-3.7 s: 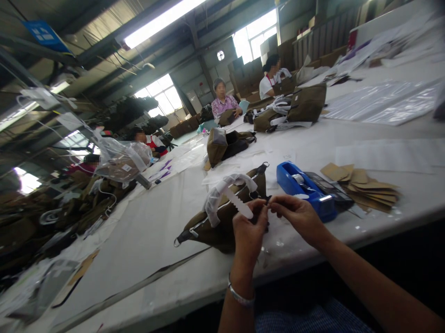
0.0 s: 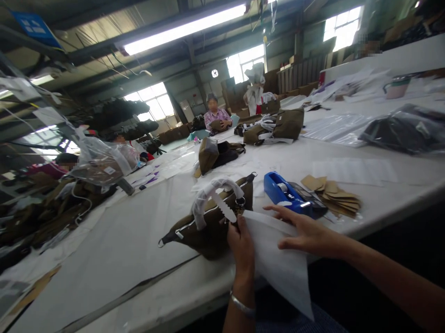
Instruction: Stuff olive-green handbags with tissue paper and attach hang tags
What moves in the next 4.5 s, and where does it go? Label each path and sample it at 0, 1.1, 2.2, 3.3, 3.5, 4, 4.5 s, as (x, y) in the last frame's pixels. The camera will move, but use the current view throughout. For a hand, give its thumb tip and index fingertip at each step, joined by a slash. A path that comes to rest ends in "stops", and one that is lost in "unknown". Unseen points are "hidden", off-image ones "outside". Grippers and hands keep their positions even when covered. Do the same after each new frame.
olive-green handbag with wrapped handles: (209, 225) (218, 227) hidden (216, 226) stops
white tissue wrapping sheet: (280, 254) (282, 269) (273, 257) (268, 250) (262, 248) (248, 226) (248, 225)
left hand: (239, 214)/(244, 216) (259, 222)/(259, 224) unknown
right hand: (276, 238)/(265, 208) (263, 214)/(261, 224) (252, 213)/(245, 212) (256, 223)/(253, 219) (254, 223)/(254, 225) (247, 217)/(254, 227) (251, 218)/(251, 229)

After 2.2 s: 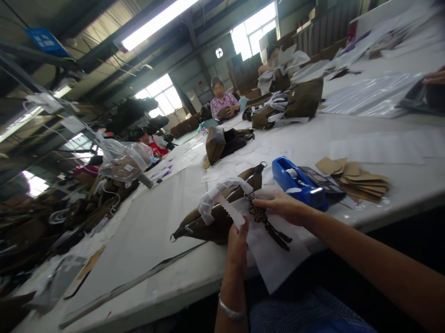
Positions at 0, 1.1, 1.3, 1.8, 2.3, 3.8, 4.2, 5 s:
white tissue wrapping sheet: (275, 245) (271, 238) (266, 235) (252, 214) (251, 214) (254, 236) stops
right hand: (254, 202)/(248, 201) (259, 212)/(258, 208) (256, 212)/(258, 213) (249, 206)/(258, 216) (253, 208)/(255, 218) (318, 184)/(318, 185) (320, 202)/(321, 204) (257, 217)/(260, 220)

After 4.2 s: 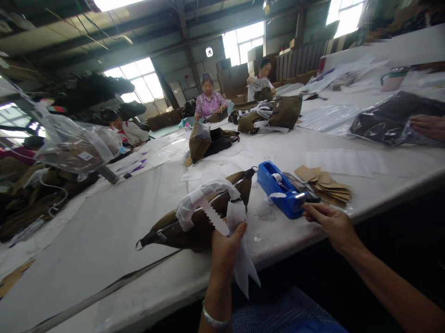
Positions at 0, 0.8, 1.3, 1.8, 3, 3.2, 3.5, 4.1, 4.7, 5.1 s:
white tissue wrapping sheet: (241, 242) (241, 246) (241, 249) (249, 245) (250, 248) (247, 246) (242, 243) (242, 239) (243, 240) (245, 243)
left hand: (246, 223)/(240, 217) (246, 221)/(241, 215) (246, 225)/(242, 217) (251, 220)/(237, 209) (237, 229)/(241, 223) (250, 258)/(241, 244) (248, 259)/(234, 245) (248, 257)/(237, 244) (251, 257)/(241, 245) (254, 259)/(245, 246)
right hand: (303, 206)/(302, 208) (249, 222)/(250, 225) (242, 213)/(258, 222) (242, 212)/(241, 194) (254, 255)/(250, 257) (252, 256)/(249, 258) (290, 197)/(287, 194) (302, 194)/(302, 193) (303, 224)/(301, 223) (255, 260)/(257, 267)

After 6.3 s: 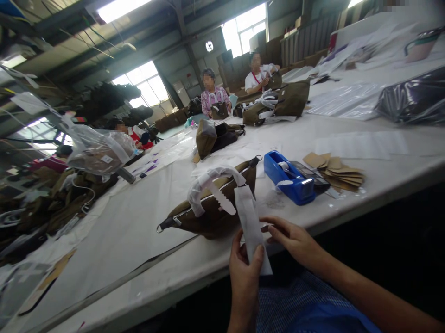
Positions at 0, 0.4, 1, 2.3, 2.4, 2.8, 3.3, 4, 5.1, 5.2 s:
olive-green handbag with wrapped handles: (211, 207) (209, 208) (210, 209) (218, 206) (218, 204) (233, 227) (231, 224) (236, 227) hidden hidden
white tissue wrapping sheet: (252, 228) (252, 228) (254, 231) (257, 210) (254, 210) (254, 218) (222, 207) (221, 214) hidden hidden
left hand: (261, 244)/(243, 229) (261, 244)/(244, 229) (267, 247)/(248, 228) (195, 235)/(185, 228) (199, 228)/(180, 222) (194, 228)/(195, 224) (218, 210)/(222, 200) (218, 228)/(214, 209) unknown
right hand: (267, 228)/(258, 222) (262, 230)/(262, 233) (255, 238)/(251, 228) (257, 200)/(258, 187) (251, 198)/(253, 183) (255, 198)/(257, 179) (227, 201)/(224, 194) (246, 213)/(238, 198) (323, 149)/(317, 153) (323, 146)/(318, 150)

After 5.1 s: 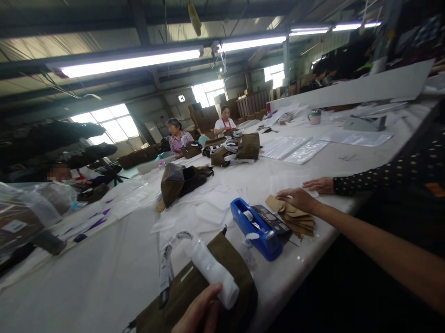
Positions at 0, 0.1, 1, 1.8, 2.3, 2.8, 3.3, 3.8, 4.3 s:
brown kraft hang tag: hidden hidden hidden hidden hidden hidden (296, 215) (335, 212) (354, 192)
stack of brown kraft tags: (292, 215) (292, 215) (292, 215) (290, 209) (292, 208) (291, 208) (290, 209) (291, 210) (283, 215)
right hand: (279, 199)/(276, 201) (279, 196)/(276, 198) (306, 218)/(303, 227) (313, 243)/(297, 239) (313, 214)/(302, 210) (303, 212)/(294, 205) (304, 214)/(299, 211) (340, 211)/(333, 212) (368, 190)/(355, 188)

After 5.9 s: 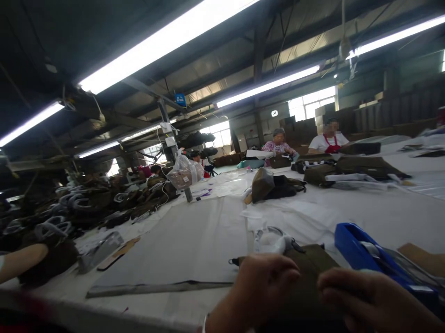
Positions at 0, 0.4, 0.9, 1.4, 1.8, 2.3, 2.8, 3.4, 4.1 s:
olive-green handbag with wrapped handles: (299, 282) (297, 296) (318, 306) (323, 315) (314, 312) (310, 305) (312, 306) (309, 293) (309, 293)
white tissue wrapping sheet: (273, 246) (271, 255) (295, 274) (330, 329) outside (330, 320) outside (352, 326) (352, 326)
brown kraft hang tag: hidden hidden hidden hidden hidden hidden hidden (317, 289) (306, 287)
left hand: (295, 271)/(295, 268) (254, 242)/(253, 247) (267, 240)/(267, 240) (273, 266)/(281, 258) (271, 270)/(288, 261) (256, 266)/(257, 265) (284, 274)/(284, 278) (290, 281)/(290, 288) (297, 300)/(297, 307)
right hand: (314, 278)/(310, 275) (281, 255)/(283, 259) (320, 298)/(318, 295) (312, 268)/(314, 274) (295, 271)/(280, 264) (324, 295)/(302, 272) (352, 296)/(319, 263) (333, 300)/(315, 283) (304, 278)/(302, 280)

